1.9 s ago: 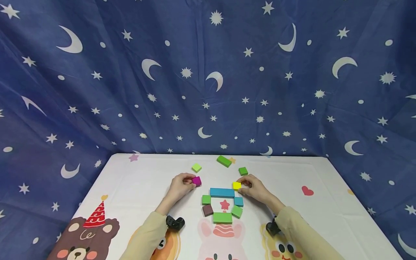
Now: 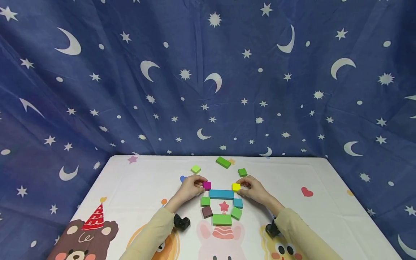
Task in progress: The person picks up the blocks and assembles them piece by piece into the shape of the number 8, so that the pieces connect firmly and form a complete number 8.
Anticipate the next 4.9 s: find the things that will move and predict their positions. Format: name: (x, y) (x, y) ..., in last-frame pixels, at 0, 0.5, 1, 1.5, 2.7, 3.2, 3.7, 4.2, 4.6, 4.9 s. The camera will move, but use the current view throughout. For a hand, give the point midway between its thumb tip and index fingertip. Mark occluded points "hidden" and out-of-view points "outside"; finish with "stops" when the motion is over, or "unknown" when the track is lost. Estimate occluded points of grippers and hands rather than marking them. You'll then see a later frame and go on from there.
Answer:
right hand: (237, 187) (237, 187) (237, 187) (237, 188) (240, 184) (243, 183) (243, 177) (243, 169) stops

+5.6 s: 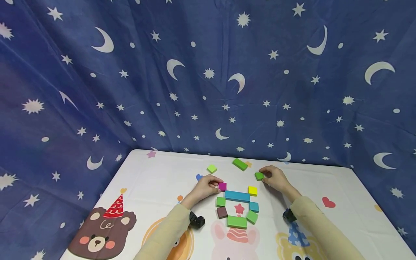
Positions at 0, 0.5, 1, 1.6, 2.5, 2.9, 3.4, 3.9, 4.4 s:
green square block: (259, 176) (259, 176) (259, 177) (255, 178) (251, 181) stops
right hand: (261, 176) (261, 176) (261, 176) (256, 178) (252, 180) stops

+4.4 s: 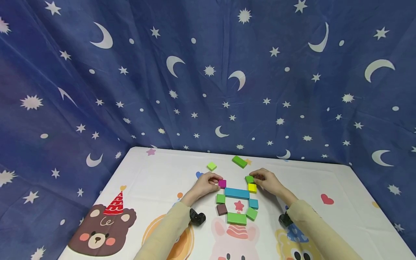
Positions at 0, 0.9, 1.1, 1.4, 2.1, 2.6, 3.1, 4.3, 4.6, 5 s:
left hand: (220, 183) (220, 181) (220, 180) (219, 178) (216, 169) (212, 160) (211, 160) (211, 165) stops

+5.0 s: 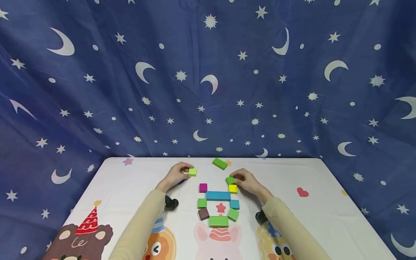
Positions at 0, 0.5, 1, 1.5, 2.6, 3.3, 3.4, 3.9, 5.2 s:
lime square block: (192, 172) (192, 173) (195, 176) (200, 177) (205, 177) stops
left hand: (191, 172) (190, 173) (193, 176) (198, 177) (202, 178) stops

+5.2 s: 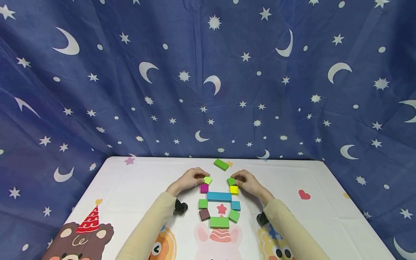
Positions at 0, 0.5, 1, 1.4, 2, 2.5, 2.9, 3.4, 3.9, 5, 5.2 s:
long green block: (222, 165) (222, 165) (222, 165) (222, 165) (222, 165) (220, 164) (220, 165) (220, 164) (220, 165) (219, 171) (219, 173)
right hand: (233, 180) (233, 180) (234, 177) (234, 169) (226, 163) (222, 165) (221, 166) (221, 166) (222, 166) (220, 172) (220, 173)

